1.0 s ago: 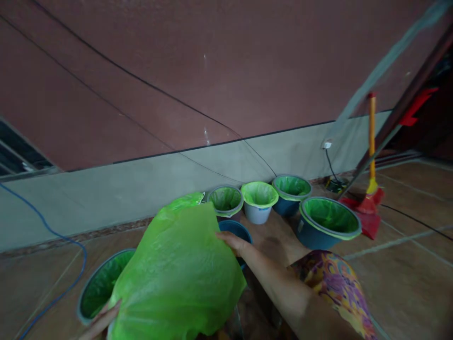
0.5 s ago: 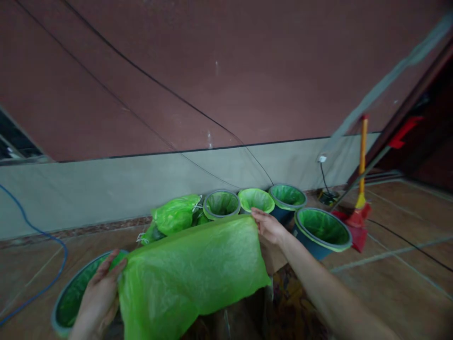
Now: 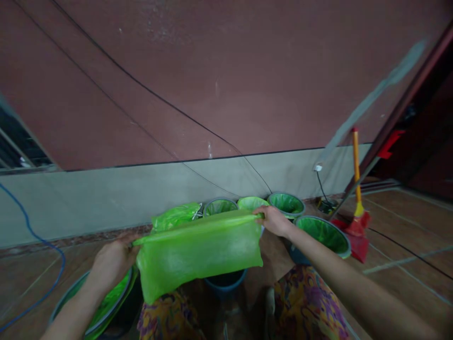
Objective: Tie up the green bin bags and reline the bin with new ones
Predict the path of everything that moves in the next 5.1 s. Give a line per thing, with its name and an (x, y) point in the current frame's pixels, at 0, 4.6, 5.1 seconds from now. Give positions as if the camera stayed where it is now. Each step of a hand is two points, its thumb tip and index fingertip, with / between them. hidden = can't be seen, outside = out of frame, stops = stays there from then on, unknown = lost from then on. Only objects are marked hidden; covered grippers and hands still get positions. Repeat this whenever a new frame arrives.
empty green bin bag: (200, 251) (233, 260) (232, 261)
left hand: (143, 246)/(143, 240) (218, 240)/(220, 240) (226, 244)/(224, 240)
right hand: (257, 221)/(252, 217) (233, 253)/(232, 237) (233, 242)/(232, 245)

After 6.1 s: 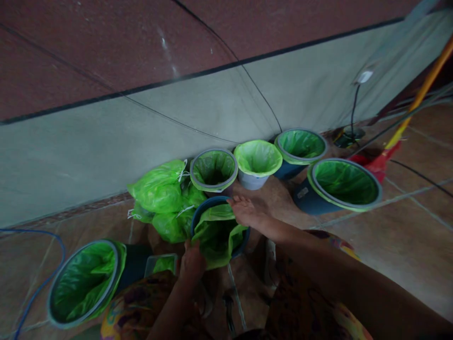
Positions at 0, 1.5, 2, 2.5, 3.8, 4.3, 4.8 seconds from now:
empty green bin bag: (218, 236) (219, 234) (219, 223) (219, 223) (241, 213) (241, 213) (222, 234)
left hand: (196, 256)/(200, 243) (197, 214)/(200, 213) (195, 218)/(197, 215) (202, 208)/(209, 210) (208, 213)/(215, 212) (206, 215)/(212, 215) (199, 216)/(204, 217)
right hand: (233, 217)/(224, 206) (223, 208)/(217, 208) (228, 211)/(221, 208) (221, 212)/(213, 199) (222, 211)/(213, 210) (221, 209)/(215, 211) unknown

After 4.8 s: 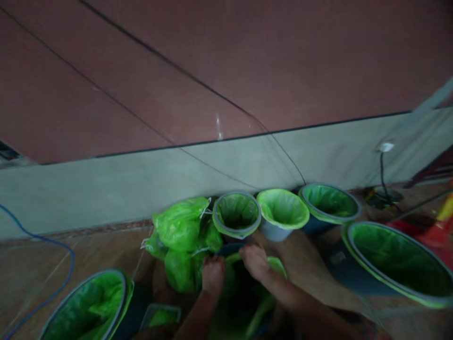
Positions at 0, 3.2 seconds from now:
left hand: (220, 263)/(225, 266) (213, 256)/(214, 258)

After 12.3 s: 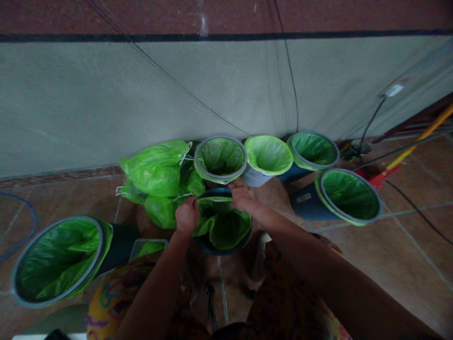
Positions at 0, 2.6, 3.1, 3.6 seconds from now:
right hand: (232, 204)/(229, 190) (227, 213)/(222, 190) unknown

